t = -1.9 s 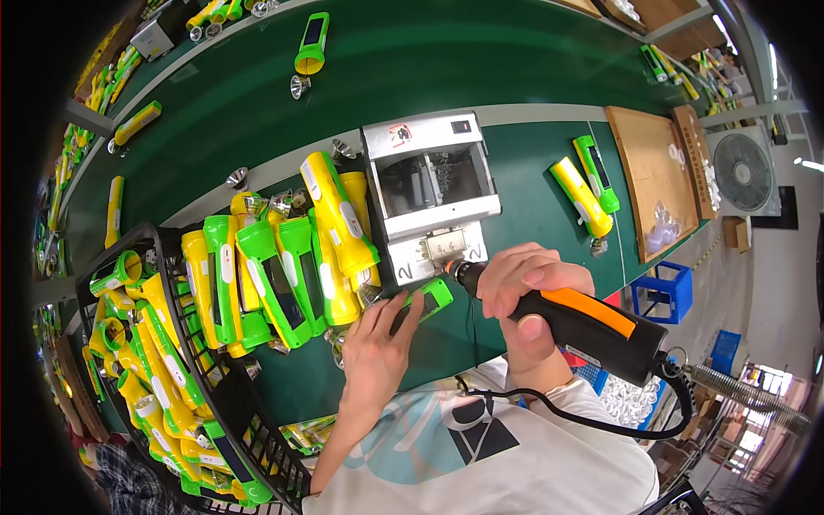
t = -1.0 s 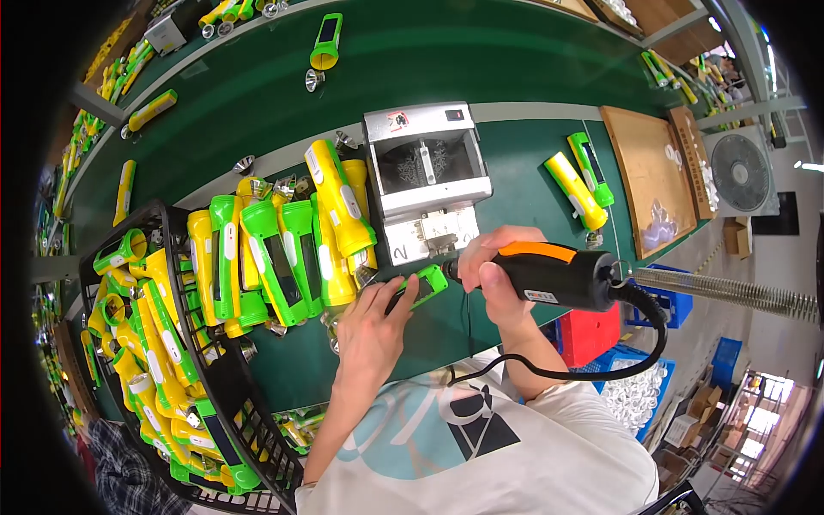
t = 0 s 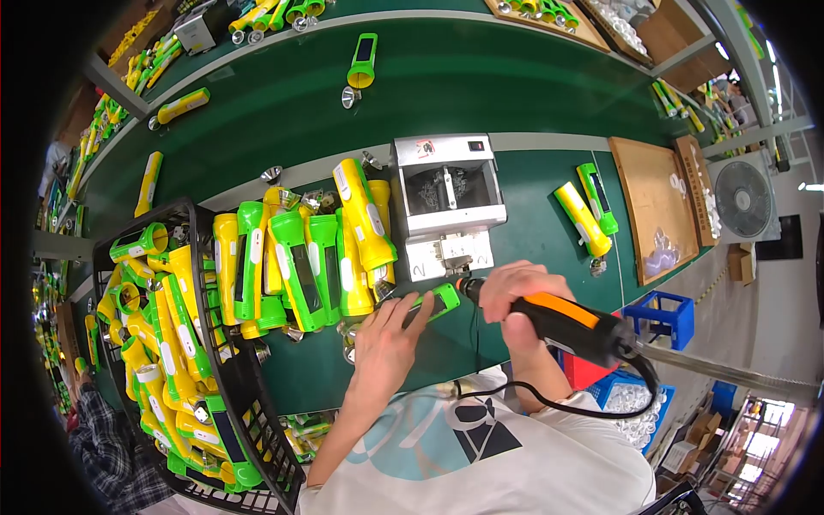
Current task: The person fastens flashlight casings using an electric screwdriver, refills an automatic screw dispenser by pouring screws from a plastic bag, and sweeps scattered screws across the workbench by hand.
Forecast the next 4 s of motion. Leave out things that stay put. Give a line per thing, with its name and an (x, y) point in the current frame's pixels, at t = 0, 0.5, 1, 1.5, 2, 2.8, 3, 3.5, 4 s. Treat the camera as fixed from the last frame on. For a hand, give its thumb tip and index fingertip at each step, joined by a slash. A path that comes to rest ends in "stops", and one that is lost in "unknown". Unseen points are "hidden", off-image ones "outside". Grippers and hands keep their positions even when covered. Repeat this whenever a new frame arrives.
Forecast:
black and orange electric screwdriver: (556, 319) (564, 299) (537, 236) (513, 339) (503, 341) (483, 343) (475, 373) (487, 360) (500, 358)
left hand: (420, 330)/(428, 298) (420, 329)/(429, 298) (432, 328)/(438, 289) (405, 334)/(400, 306) stops
right hand: (502, 317)/(514, 292) (509, 294)/(523, 265) (465, 237)/(477, 223) (442, 334)/(463, 302) (430, 337)/(449, 306) (419, 339)/(435, 310) (413, 359)/(425, 346) (426, 357)/(437, 344) (461, 364)/(471, 329)

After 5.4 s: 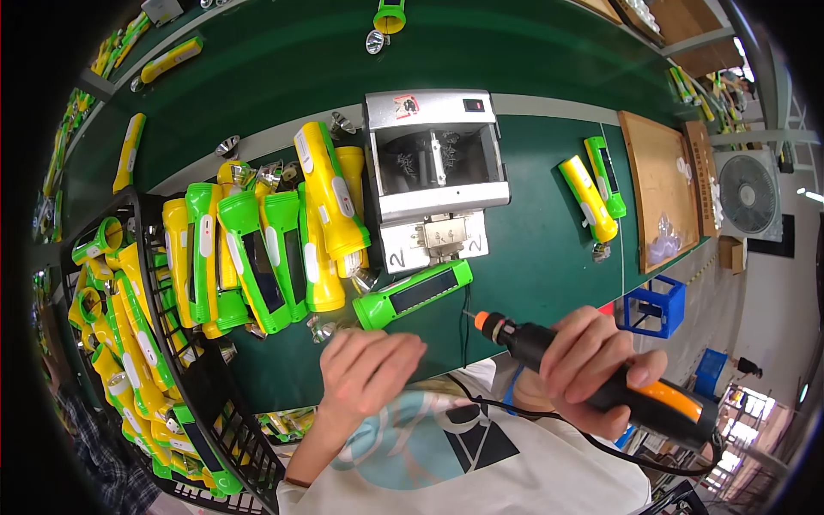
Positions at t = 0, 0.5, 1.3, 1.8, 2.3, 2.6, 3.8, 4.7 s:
black and orange electric screwdriver: (605, 377) (608, 343) (576, 346) (586, 360) (567, 373) (575, 361) (606, 391) (616, 371)
green and yellow flashlight: (415, 294) (415, 303) (411, 309) (412, 309) (406, 312) (407, 311) (409, 310) (425, 308)
left hand: (414, 352)/(410, 343) (385, 343)/(381, 327) stops
right hand: (613, 426)/(639, 373) (598, 377)/(622, 309) (514, 341)/(538, 300) (527, 351)/(553, 308) (506, 356)/(528, 323) (514, 346)/(549, 306) (576, 418)/(598, 354) (572, 399)/(605, 339)

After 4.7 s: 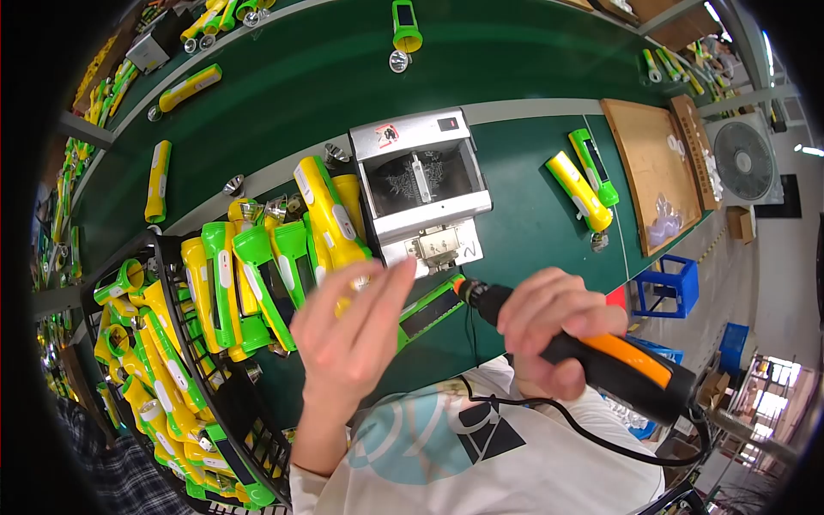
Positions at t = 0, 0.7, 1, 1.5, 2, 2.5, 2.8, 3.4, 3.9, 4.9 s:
black and orange electric screwdriver: (590, 351) (544, 356) (544, 336) (549, 364) (557, 360) (554, 338) (548, 328) (575, 383) (606, 365) (617, 363)
left hand: (387, 292)/(403, 257) (408, 353)/(402, 332) (401, 347)/(407, 326) (401, 346)/(406, 326) (402, 342)/(406, 326) (401, 347)/(407, 331) (402, 347)/(407, 331) (430, 333)/(437, 311) (369, 217)/(390, 176) (371, 314)/(381, 302)
right hand: (552, 381)/(574, 323) (496, 357)/(511, 328) (488, 341)/(507, 300) (512, 374)/(527, 340) (513, 368)/(532, 334) (510, 348)/(530, 305) (501, 342)/(520, 297) (542, 415)/(561, 374) (586, 393)/(604, 351) (585, 387)/(603, 343)

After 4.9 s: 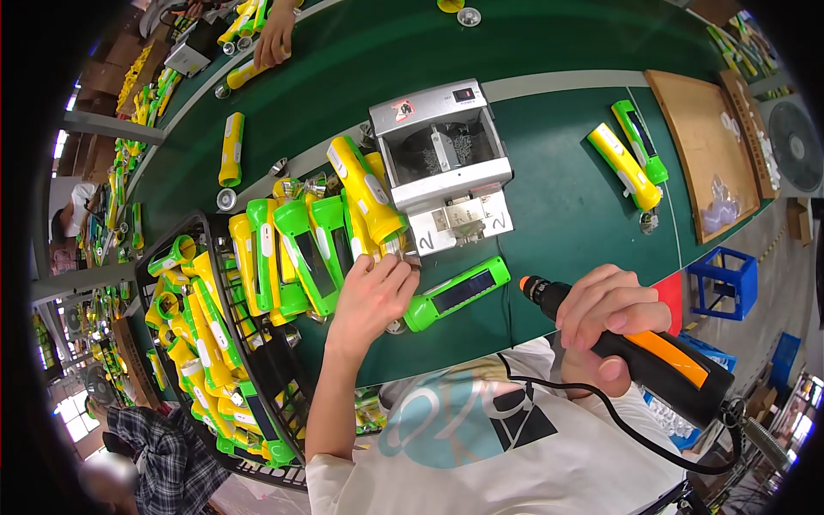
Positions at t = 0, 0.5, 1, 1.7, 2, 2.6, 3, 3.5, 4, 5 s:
black and orange electric screwdriver: (631, 350) (636, 344) (636, 348) (592, 298) (576, 294) (563, 282) (557, 241) (541, 279) (522, 332) (505, 360)
green and yellow flashlight: (457, 294) (457, 294) (457, 294) (457, 294) (457, 294) (459, 294) (462, 290) (461, 281) (467, 274) (470, 276)
left hand: (402, 284)/(411, 273) (420, 275)/(424, 277) (415, 280)/(428, 271) (368, 179)/(354, 167) (409, 297)/(400, 296) (449, 320)/(445, 298) (447, 317)/(437, 282) (447, 306)/(432, 273) (448, 304)/(435, 274) (445, 310)/(435, 277)
right hand: (592, 374)/(613, 323) (588, 362)/(612, 316) (585, 362)/(609, 321) (529, 303)/(547, 251) (513, 298)/(529, 245) (507, 294)/(521, 237) (465, 233)/(472, 211) (465, 278)/(474, 234) (451, 334)/(462, 292) (439, 349)/(444, 338)

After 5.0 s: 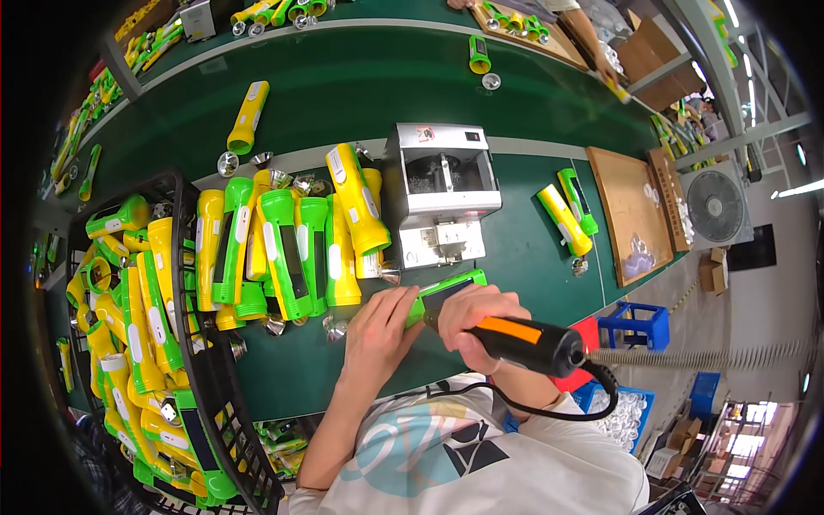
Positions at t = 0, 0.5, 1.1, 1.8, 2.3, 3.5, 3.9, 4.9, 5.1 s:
black and orange electric screwdriver: (518, 340) (576, 284) (566, 263) (558, 229) (524, 274) (492, 302) (629, 342) (593, 277) (604, 278)
green and yellow flashlight: (439, 297) (427, 304) (424, 305) (433, 293) (420, 299) (414, 302) (392, 335) (438, 69) (438, 69)
green and yellow flashlight: (247, 117) (247, 117) (247, 117) (247, 117) (247, 117) (247, 117) (247, 117) (281, 110) (284, 109)
left hand: (415, 328)/(415, 291) (403, 333)/(403, 301) (399, 334)/(399, 300) (416, 318)/(412, 283) (418, 317)/(410, 278) (419, 320)/(412, 279) (370, 370)/(353, 342) (320, 84)/(303, 59) (292, 87)/(277, 57)
right hand: (449, 341)/(462, 325) (551, 292)/(559, 252) (538, 282)/(546, 240) (492, 227)/(497, 207) (452, 276)/(466, 244) (428, 300)/(439, 285) (594, 361)/(598, 320) (539, 269)/(553, 249) (565, 273)/(577, 253)

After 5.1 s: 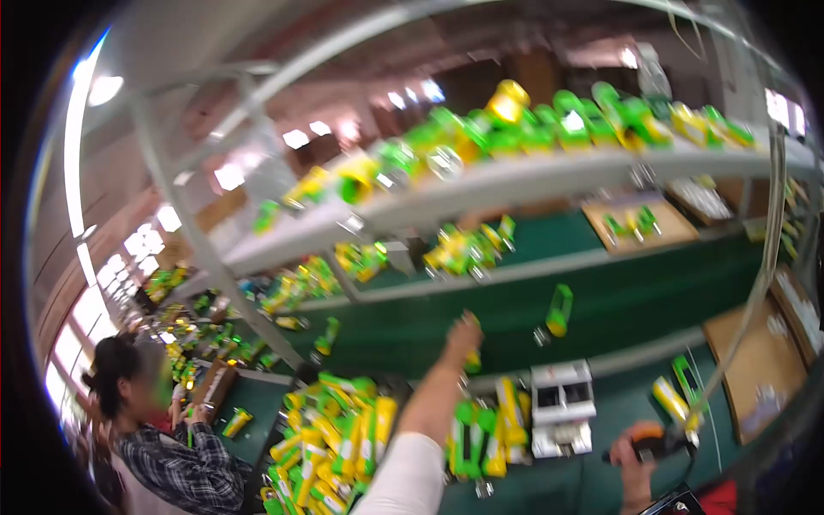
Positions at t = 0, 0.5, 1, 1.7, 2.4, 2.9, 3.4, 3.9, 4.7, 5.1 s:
black and orange electric screwdriver: (654, 445) (645, 431) (617, 437) (590, 406) (609, 458) (607, 461) (597, 475) (604, 454) (598, 445) (605, 439)
green and yellow flashlight: (472, 345) (501, 476) (518, 494) (522, 487) (531, 480) stops
left hand: (476, 332)/(464, 309) (508, 483)/(517, 451) (531, 504)/(536, 479) (532, 493)/(536, 474) (540, 487)/(544, 470) (542, 486)/(543, 470) (544, 484)/(545, 468) stops
right hand: (619, 447)/(634, 433) (613, 431)/(625, 409) (584, 439)/(595, 417) (556, 417)/(564, 404) (573, 458)/(581, 444) (571, 461)/(581, 448) (557, 476)/(564, 466) (593, 459)/(602, 436) (579, 452)/(593, 427) (582, 439)/(596, 418)

